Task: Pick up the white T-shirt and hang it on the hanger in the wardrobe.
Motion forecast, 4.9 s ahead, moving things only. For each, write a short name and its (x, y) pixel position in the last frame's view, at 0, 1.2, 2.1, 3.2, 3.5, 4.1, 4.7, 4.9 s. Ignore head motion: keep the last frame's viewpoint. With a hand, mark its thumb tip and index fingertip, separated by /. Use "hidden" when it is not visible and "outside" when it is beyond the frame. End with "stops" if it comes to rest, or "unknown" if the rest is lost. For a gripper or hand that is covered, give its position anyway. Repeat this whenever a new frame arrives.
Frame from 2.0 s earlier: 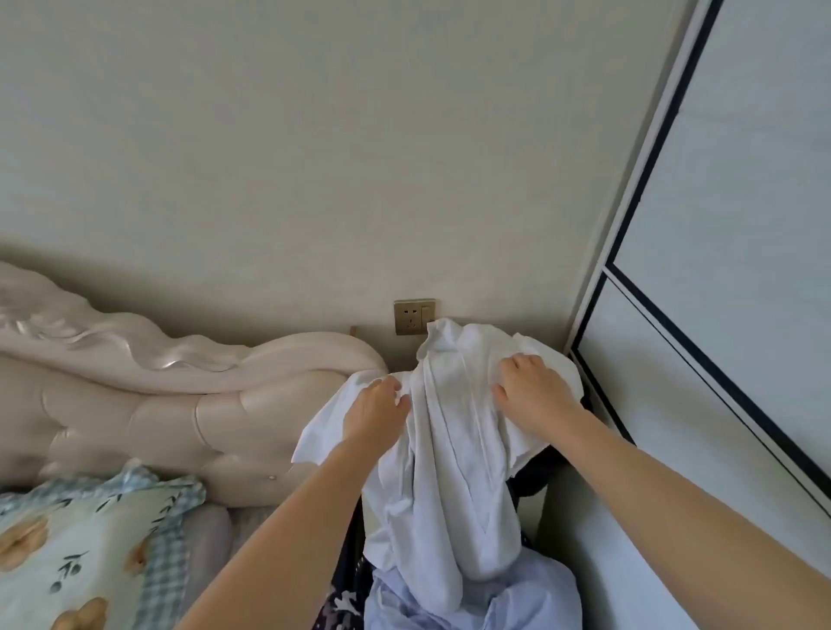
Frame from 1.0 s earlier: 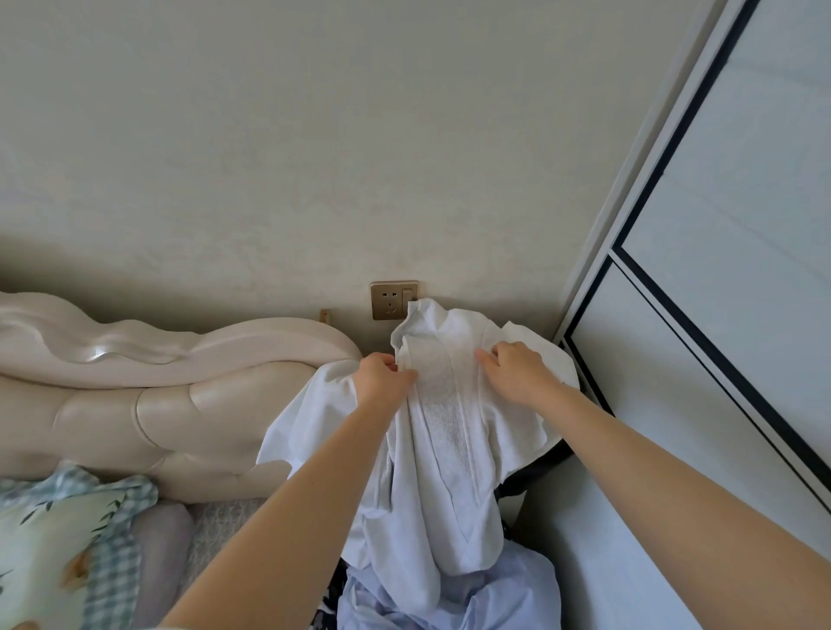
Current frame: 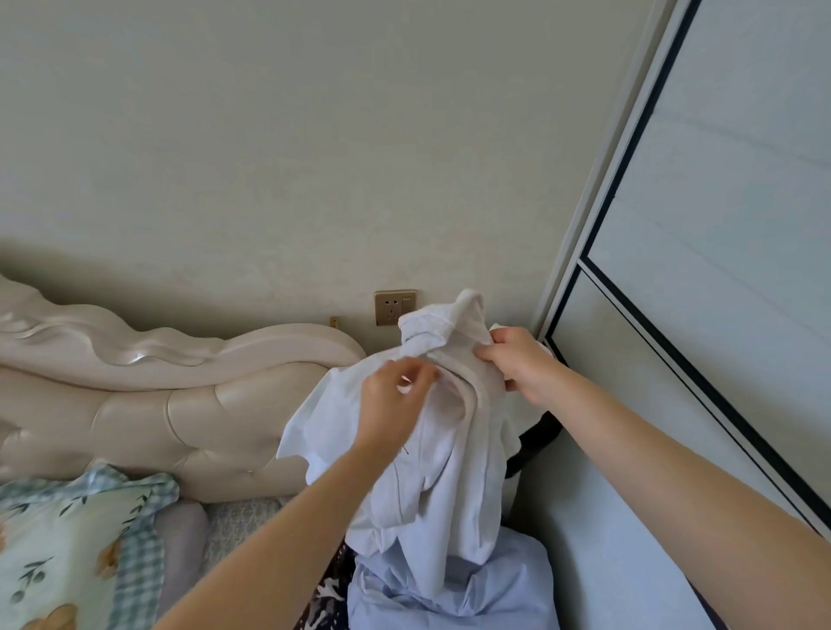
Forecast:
left hand: (431, 370)/(439, 374) outside outside unknown
right hand: (474, 349)/(468, 351) outside unknown

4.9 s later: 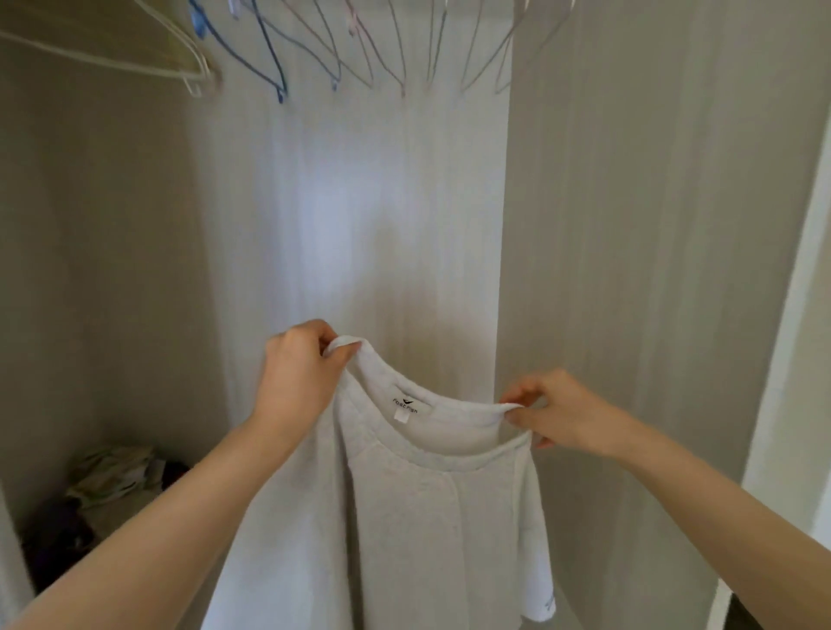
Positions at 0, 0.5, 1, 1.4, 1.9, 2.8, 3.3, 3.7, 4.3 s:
off-white T-shirt with red script: (403, 533) (377, 380) (370, 277) (413, 264) (400, 251) (377, 275) (345, 347) (337, 390) (302, 438)
pink wire hanger: (522, 45) (522, 45) (522, 45) (522, 45) (519, 28) outside (569, 74) (498, 229) (383, 251)
left hand: (353, 336)/(338, 354) (386, 221)/(369, 237) (389, 136)/(372, 158) (380, 116)/(380, 128) (392, 82)/(387, 102) (343, 120)/(339, 131) (324, 178)/(323, 192) (325, 217)/(303, 226) (259, 271)/(253, 277)
right hand: (508, 410)/(500, 413) (514, 173)/(512, 189) outside outside (529, 31)/(525, 49) outside (582, 68)/(572, 80) (542, 221)/(533, 241) (484, 272)/(484, 291)

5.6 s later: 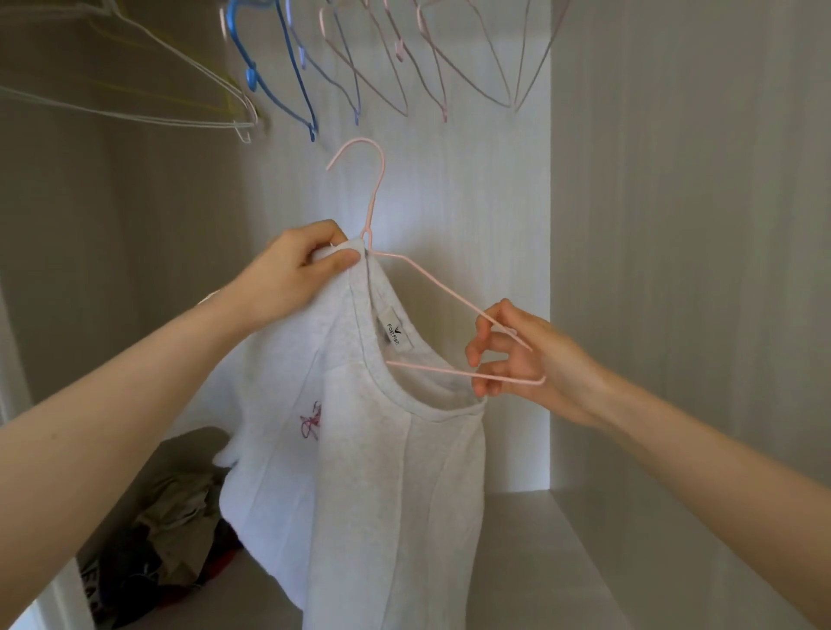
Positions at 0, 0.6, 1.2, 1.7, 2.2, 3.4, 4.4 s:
off-white T-shirt with red script: (364, 474) (337, 464) (379, 482) (394, 424) (402, 355) (403, 319) (621, 322)
pink wire hanger: (379, 299) (353, 299) (359, 316) (357, 248) (405, 142) (397, 120) (618, 83)
left hand: (356, 251)/(341, 266) (327, 265)/(316, 282) (337, 287)/(330, 304) (301, 257)/(263, 284) (326, 142)/(310, 171) (295, 144)/(289, 165) (544, 152)/(546, 142)
right hand: (496, 305)/(480, 344) (468, 423)/(455, 416) (454, 326)/(448, 331) (482, 238)/(513, 260) (488, 107)/(516, 150) (528, 126)/(520, 190) (817, 54)/(796, 115)

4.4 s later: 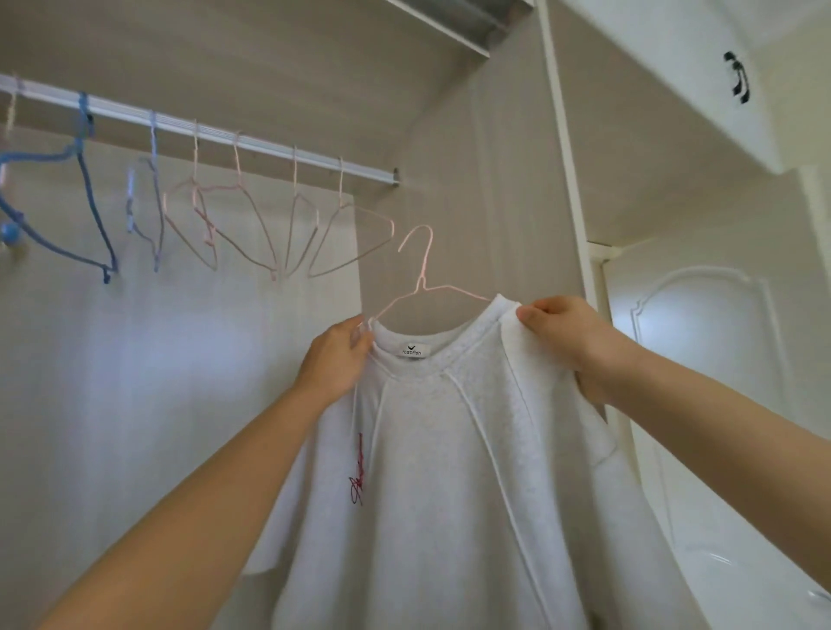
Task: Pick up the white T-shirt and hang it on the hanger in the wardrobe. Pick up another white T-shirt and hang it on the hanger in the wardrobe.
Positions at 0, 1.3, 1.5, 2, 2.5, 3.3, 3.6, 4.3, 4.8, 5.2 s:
off-white T-shirt with red script: (448, 487) (383, 351) (374, 346) (370, 366) (376, 402) (417, 435) (417, 435) hidden hidden hidden
pink wire hanger: (425, 305) (399, 220) (387, 222) (374, 239) (369, 238) hidden hidden hidden hidden hidden
left hand: (369, 332)/(368, 322) (413, 344)/(413, 288) (401, 350)/(405, 293) (394, 360)/(406, 307) (394, 424)/(403, 366) outside/(287, 602) outside unknown
right hand: (523, 307)/(520, 335) (439, 225)/(434, 243) (428, 227)/(423, 243) (414, 252)/(412, 245) (415, 330)/(412, 300) (331, 617)/(325, 562) outside unknown

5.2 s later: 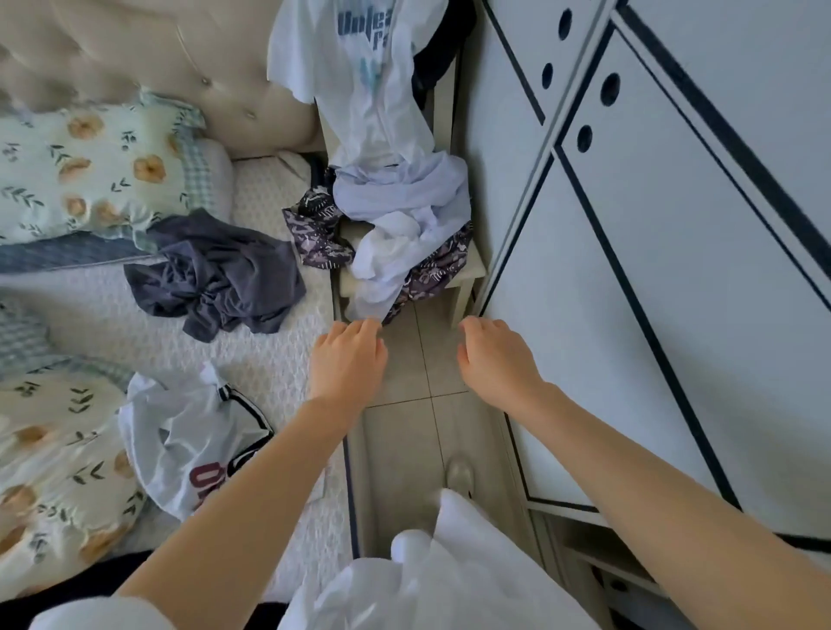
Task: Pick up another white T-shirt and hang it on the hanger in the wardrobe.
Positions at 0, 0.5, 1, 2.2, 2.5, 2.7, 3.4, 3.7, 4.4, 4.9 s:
white T-shirt with blue print: (366, 65) (366, 65) (366, 65) (376, 71) (375, 47) (374, 39) (397, 53) (412, 34) (543, 118) (624, 299)
left hand: (370, 342)/(370, 339) (373, 158)/(371, 160) (334, 40)/(333, 42) outside outside outside outside outside outside (722, 153)/(709, 140)
right hand: (467, 341)/(467, 335) (440, 155)/(442, 152) (421, 39)/(425, 43) outside outside outside outside outside outside outside

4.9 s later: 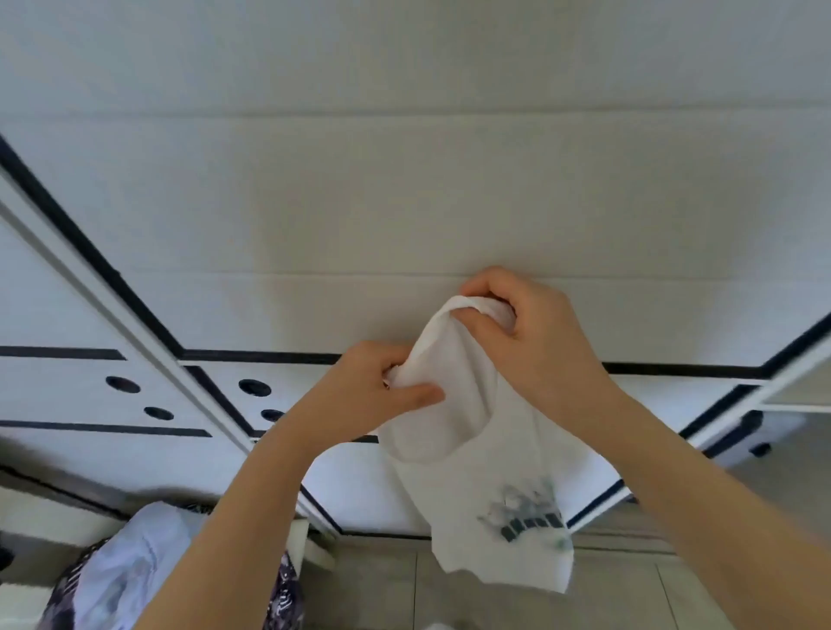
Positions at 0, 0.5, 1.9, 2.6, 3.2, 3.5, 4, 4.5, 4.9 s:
white T-shirt with blue print: (483, 474) (561, 493) outside outside outside outside outside outside outside
left hand: (442, 394)/(424, 395) (511, 426)/(499, 417) outside outside outside outside outside outside outside
right hand: (463, 311)/(455, 308) (625, 396)/(627, 396) outside outside outside outside outside outside outside

